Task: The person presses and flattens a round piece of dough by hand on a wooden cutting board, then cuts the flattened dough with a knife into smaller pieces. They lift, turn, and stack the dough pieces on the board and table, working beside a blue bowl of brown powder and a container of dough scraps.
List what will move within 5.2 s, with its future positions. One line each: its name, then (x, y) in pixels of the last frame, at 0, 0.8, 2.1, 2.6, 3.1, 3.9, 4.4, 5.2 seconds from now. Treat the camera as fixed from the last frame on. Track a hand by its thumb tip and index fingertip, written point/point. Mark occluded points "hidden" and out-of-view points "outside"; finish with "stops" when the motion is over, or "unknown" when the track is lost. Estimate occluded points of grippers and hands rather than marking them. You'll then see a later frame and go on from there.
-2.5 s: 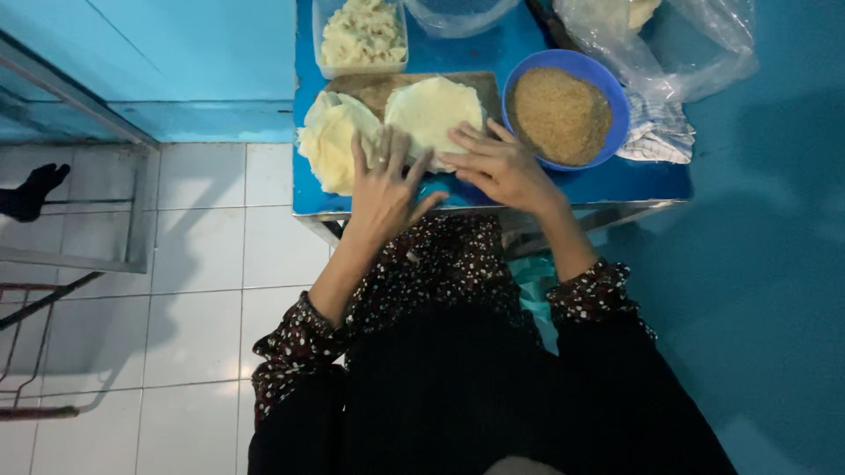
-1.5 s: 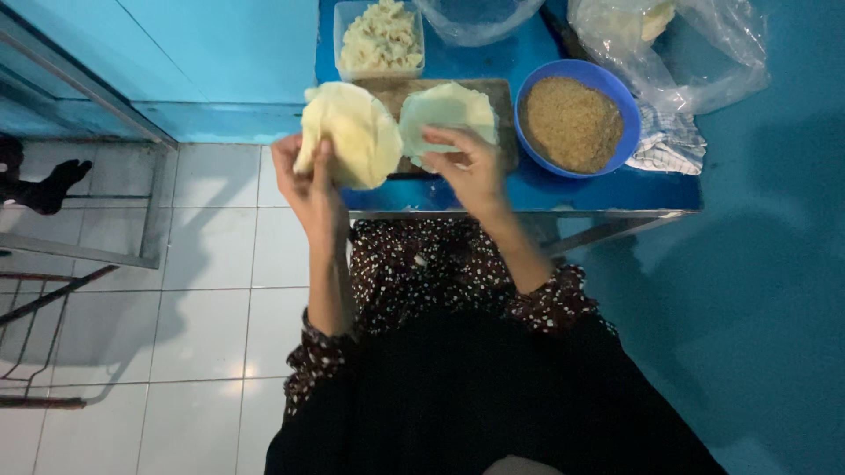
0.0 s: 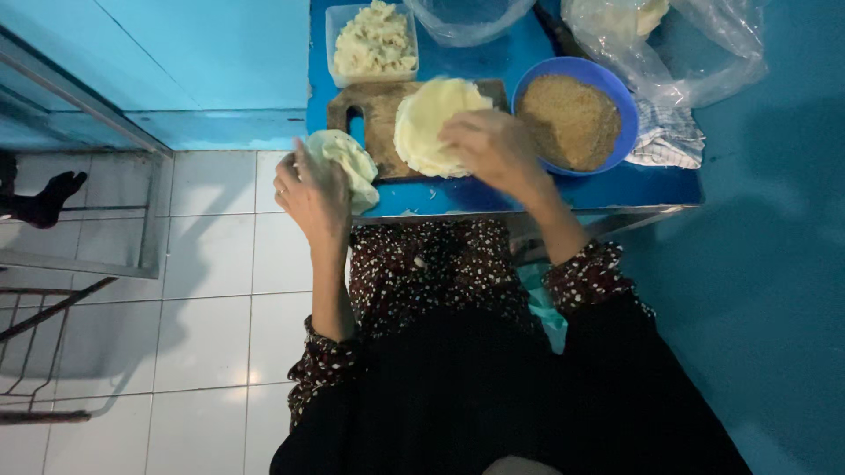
round dough sheet: (343, 169) (344, 175) (344, 175) (344, 175) (344, 175) (345, 187) (367, 195) (363, 190)
round dough sheet: (438, 124) (455, 138) (451, 125) (457, 124) (440, 130) (450, 135) stops
round dough sheet: hidden hidden hidden hidden hidden hidden (419, 199) (538, 193)
left hand: (336, 165)/(300, 145) (434, 154)/(435, 152) (483, 217)/(469, 144) (484, 222)/(477, 146) (472, 234)/(471, 158) (308, 172)/(298, 171) (326, 202)/(330, 203) (334, 169)/(322, 157)
right hand: (459, 139)/(446, 132) (474, 146)/(467, 129) (474, 143)/(468, 93) (503, 166)/(489, 124) (453, 144)/(443, 94) (425, 162)/(417, 149) (425, 180)/(421, 162) (553, 169)/(546, 154)

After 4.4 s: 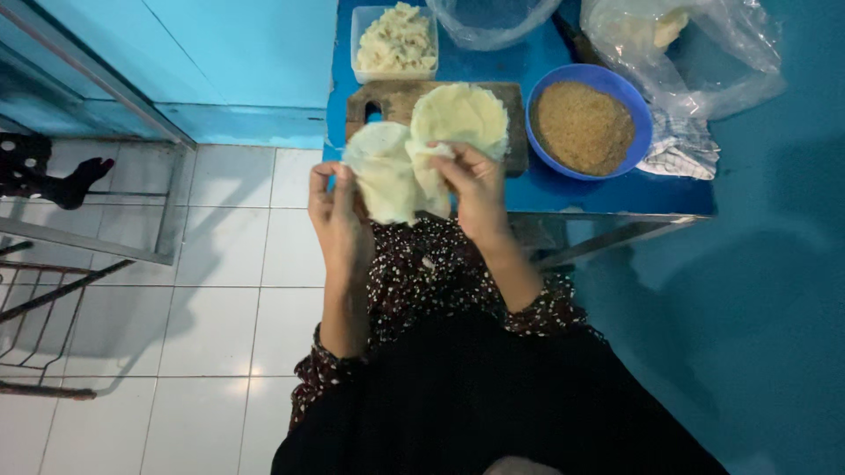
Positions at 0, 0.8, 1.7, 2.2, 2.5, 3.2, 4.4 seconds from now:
round dough sheet: (380, 172) (366, 171) (354, 164) stops
round dough sheet: (429, 178) (545, 176) (498, 108) (488, 120) (489, 122) (475, 117) (454, 132)
left hand: (342, 171)/(345, 173) (351, 145)/(340, 134) (466, 81)/(459, 83) (451, 157)/(458, 137) (455, 161)/(465, 146) (484, 151)/(486, 109) (541, 166)/(523, 84)
right hand: (436, 159)/(434, 142) (559, 152)/(553, 137) (545, 79)/(543, 69) (521, 133)/(516, 134) (533, 138)/(522, 141) (494, 83)/(510, 76) (652, 71)/(652, 48)

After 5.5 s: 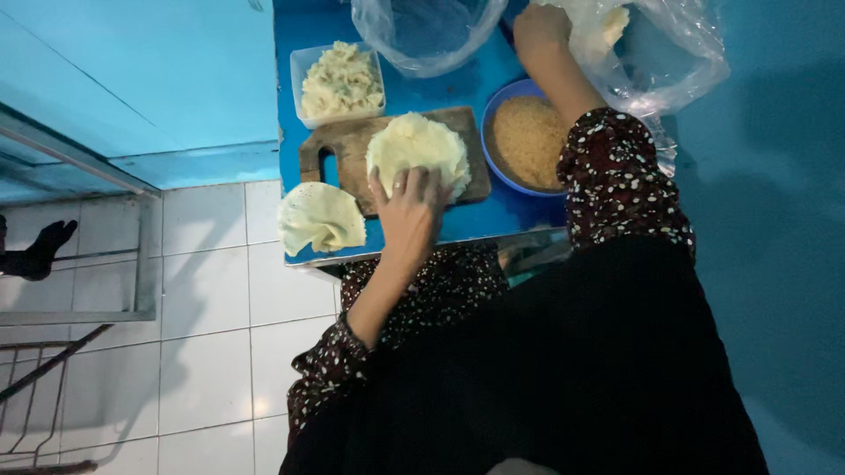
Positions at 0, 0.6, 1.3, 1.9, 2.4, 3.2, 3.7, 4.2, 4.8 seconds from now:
round dough sheet: (417, 156) (417, 156) (417, 156) (417, 156) (417, 156) (417, 156) (417, 156) (390, 120) (393, 122)
kitchen knife with dark handle: (508, 33) (545, 55) (602, 88) (425, 159) (422, 163) (412, 160) (410, 163) stops
clear plastic bag with dough: (642, 47) (639, 43) (601, 84) stops
left hand: (445, 189)/(435, 172) (454, 188)/(453, 173) (409, 229)/(412, 196) (385, 200)/(383, 177) (361, 191)/(366, 168) (368, 172)/(375, 152) (346, 146)/(353, 117) (365, 130)/(410, 93) (361, 137)/(412, 99)
right hand: (523, 30)/(527, 26) (532, 33)/(534, 21) (576, 112)/(595, 83) (428, 199)/(423, 160) (403, 182)/(411, 155) (402, 163)/(407, 146) stops

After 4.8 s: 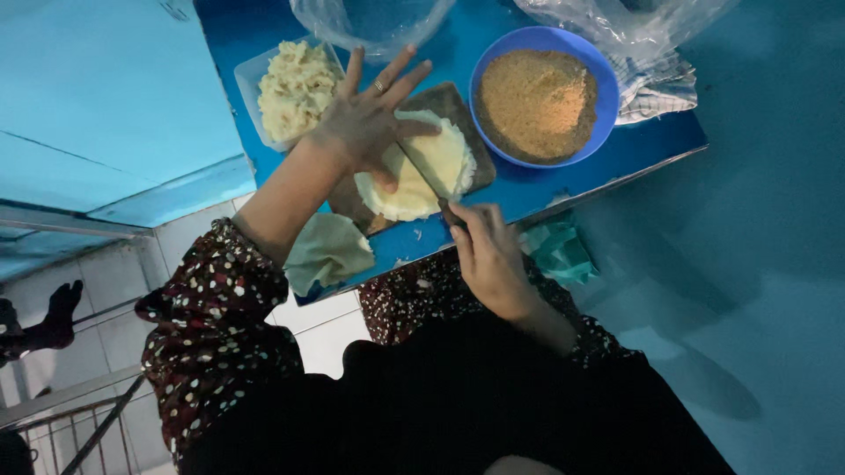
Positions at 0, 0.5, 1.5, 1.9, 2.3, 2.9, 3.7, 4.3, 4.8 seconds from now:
kitchen knife with dark handle: (432, 189) (423, 196) (456, 226) (455, 243) (458, 254) (455, 262) (442, 256) (462, 255) (448, 231)
left hand: (381, 194)/(435, 129) (377, 194)/(431, 131) (403, 220)/(455, 174) (407, 241)/(459, 190) (406, 243)/(454, 198) (401, 242)/(440, 195) (397, 243)/(434, 199) (405, 244)/(464, 180) (395, 225)/(424, 178)
right hand: (454, 231)/(454, 203) (443, 241)/(442, 213) (472, 267)/(473, 238) (470, 286)/(471, 253) (470, 288)/(466, 260) (466, 286)/(462, 261) (460, 278)/(457, 257) (482, 281)/(477, 254) (465, 260)/(462, 229)

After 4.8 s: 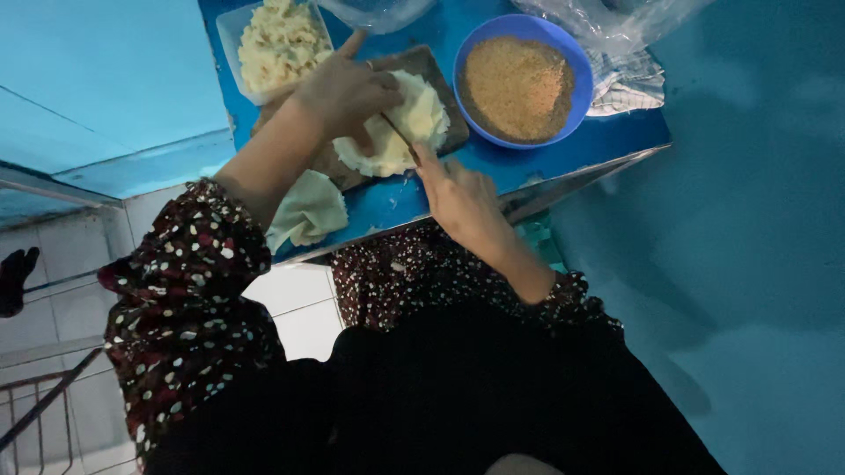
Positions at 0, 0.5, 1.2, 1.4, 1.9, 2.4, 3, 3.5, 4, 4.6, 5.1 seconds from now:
round dough sheet: (396, 127) (390, 128) (387, 127) (387, 125) (388, 134) (388, 127) (377, 121) (374, 114) (374, 123) (392, 135) (393, 136)
kitchen knife with dark handle: (405, 141) (397, 135) (385, 136) (382, 135) (396, 135) (407, 131) (383, 141) (382, 133) (383, 147) (408, 161) (412, 174)
left hand: (359, 149)/(391, 104) (355, 148)/(386, 101) (353, 149)/(385, 104) (356, 126)/(374, 101) (355, 155)/(387, 101) (351, 152)/(409, 74) (342, 146)/(394, 68) (339, 140)/(377, 74) (340, 148)/(381, 91) (362, 152)/(397, 104) (358, 157)/(394, 101)
right hand: (420, 172)/(419, 141) (419, 169)/(415, 134) (415, 175)/(403, 135) (414, 172)/(403, 129) (405, 146)/(397, 119) (430, 162)/(425, 125) (417, 189)/(411, 152) (411, 187)/(408, 151) (414, 198)/(408, 161) (441, 214)/(435, 177) (449, 219)/(434, 185)

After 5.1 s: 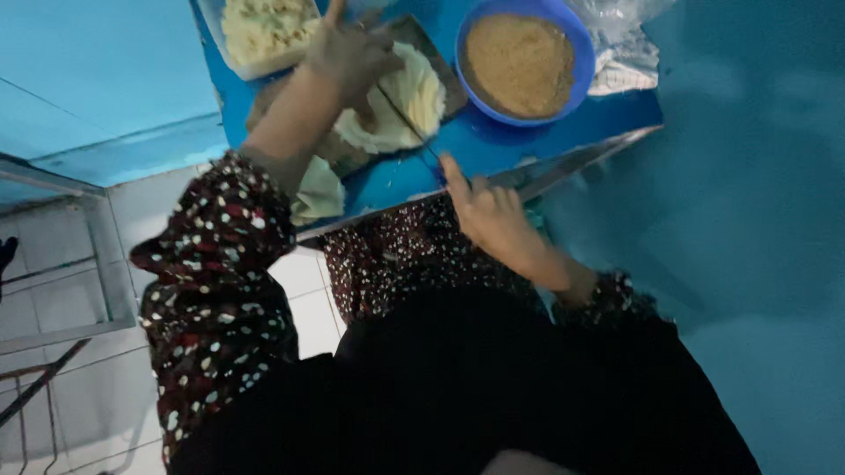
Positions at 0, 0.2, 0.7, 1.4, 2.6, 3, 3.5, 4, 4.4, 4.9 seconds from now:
round dough sheet: (395, 102) (393, 103) (400, 99) (406, 94) (414, 52) (413, 50) (414, 56) (419, 55) (422, 62) (426, 73)
kitchen knife with dark handle: (417, 135) (413, 129) (428, 130) (445, 125) (419, 52) (417, 46) (422, 61) (427, 57) (433, 72) (433, 76)
left hand: (359, 123)/(396, 64) (362, 130)/(397, 70) (372, 113)/(400, 64) (370, 120)/(406, 49) (386, 93)/(367, 68) (386, 93)/(364, 64) (378, 64)/(401, 20) (375, 65)/(406, 28) (378, 76)/(404, 42) (385, 85)/(413, 56)
right hand: (455, 183)/(440, 146) (444, 178)/(440, 143) (461, 181)/(451, 145) (498, 184)/(491, 146) (455, 94)/(446, 57) (449, 92)/(440, 54) (453, 99)/(441, 59) (454, 98)/(443, 56) (455, 110)/(444, 73) (458, 117)/(451, 73)

